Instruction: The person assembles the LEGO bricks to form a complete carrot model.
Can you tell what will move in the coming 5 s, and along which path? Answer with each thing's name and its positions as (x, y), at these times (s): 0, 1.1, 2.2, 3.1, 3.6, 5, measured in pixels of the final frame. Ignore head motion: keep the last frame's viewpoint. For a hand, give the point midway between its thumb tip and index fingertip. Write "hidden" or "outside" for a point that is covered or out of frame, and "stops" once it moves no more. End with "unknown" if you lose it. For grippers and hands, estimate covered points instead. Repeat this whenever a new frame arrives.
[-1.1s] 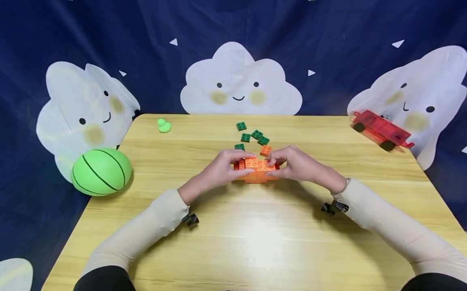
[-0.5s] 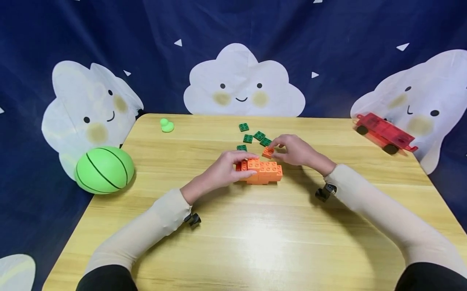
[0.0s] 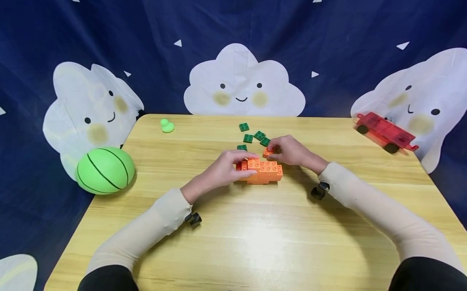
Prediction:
small orange LEGO brick: (268, 153) (266, 161) (267, 163) (267, 164) (267, 163) hidden
green square LEGO brick: (266, 142) (266, 142) (266, 142) (266, 142) (266, 141) (273, 161)
right hand: (268, 155) (267, 170) (269, 171) (271, 155) (264, 144) (269, 167)

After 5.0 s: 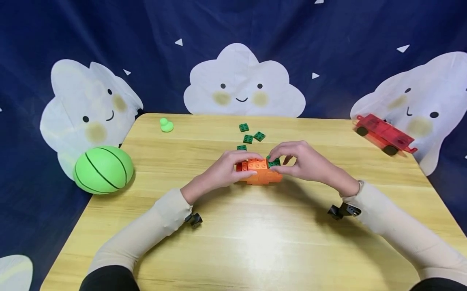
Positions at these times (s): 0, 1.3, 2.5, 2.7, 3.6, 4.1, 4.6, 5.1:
green square LEGO brick: (242, 148) (242, 149) (244, 152) (246, 156) (249, 161) stops
left hand: (259, 166) (242, 145) (248, 154) (250, 158) (253, 164) stops
right hand: (270, 168) (267, 171) (261, 169) (261, 170) (262, 169) (262, 169) (266, 143) (259, 138)

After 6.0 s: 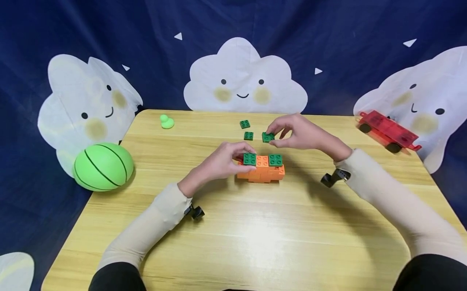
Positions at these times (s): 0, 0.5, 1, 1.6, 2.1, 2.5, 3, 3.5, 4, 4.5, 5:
green square LEGO brick: (268, 137) (263, 159) (262, 159) (261, 160) (261, 161) stops
green square LEGO brick: (249, 136) (249, 136) (249, 136) (249, 136) (249, 136) (249, 136) (249, 136) (249, 136) (259, 140) (280, 141) (283, 159)
right hand: (268, 141) (263, 163) (262, 163) (262, 164) (262, 166) (262, 167) (264, 154) (251, 135) (255, 145) (276, 145) (280, 164)

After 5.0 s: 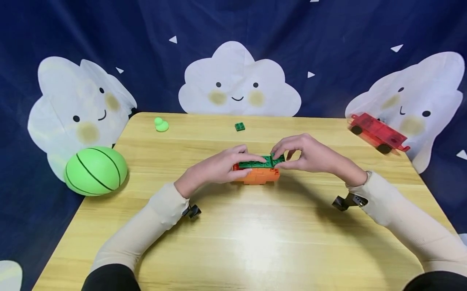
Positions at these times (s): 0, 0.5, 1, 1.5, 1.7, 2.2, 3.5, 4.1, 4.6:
green square LEGO brick: (239, 127) (239, 127) (239, 127) (239, 127) (239, 127) (239, 127) (234, 145) (240, 158) (240, 159)
left hand: (257, 168) (257, 167) (257, 167) (256, 163) (252, 153) (234, 128) (236, 146) (242, 161) (243, 161)
right hand: (275, 166) (275, 167) (273, 168) (270, 167) (261, 165) (257, 167) stops

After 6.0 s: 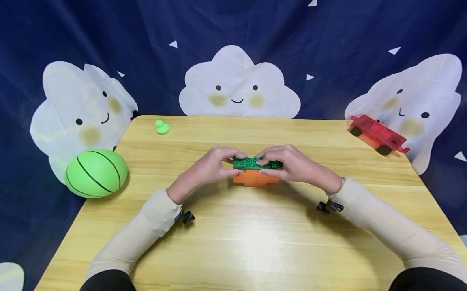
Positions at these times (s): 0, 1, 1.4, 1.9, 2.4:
orange LEGO carrot body: (255, 177) (256, 176) (257, 176) (255, 166) (253, 163)
green square LEGO brick: (268, 166) (268, 164) (268, 162) (266, 144) (265, 141)
green square LEGO brick: (248, 163) (248, 163) (249, 162) (245, 144) (242, 142)
green square LEGO brick: (258, 164) (258, 164) (258, 162) (255, 144) (254, 141)
green square LEGO brick: (277, 164) (277, 162) (278, 160) (272, 141) (270, 140)
green square LEGO brick: (239, 162) (240, 160) (240, 160) (236, 142) (236, 139)
left hand: (244, 168) (249, 165) (243, 178) (240, 158) (238, 161)
right hand: (258, 171) (260, 169) (270, 174) (268, 158) (269, 163)

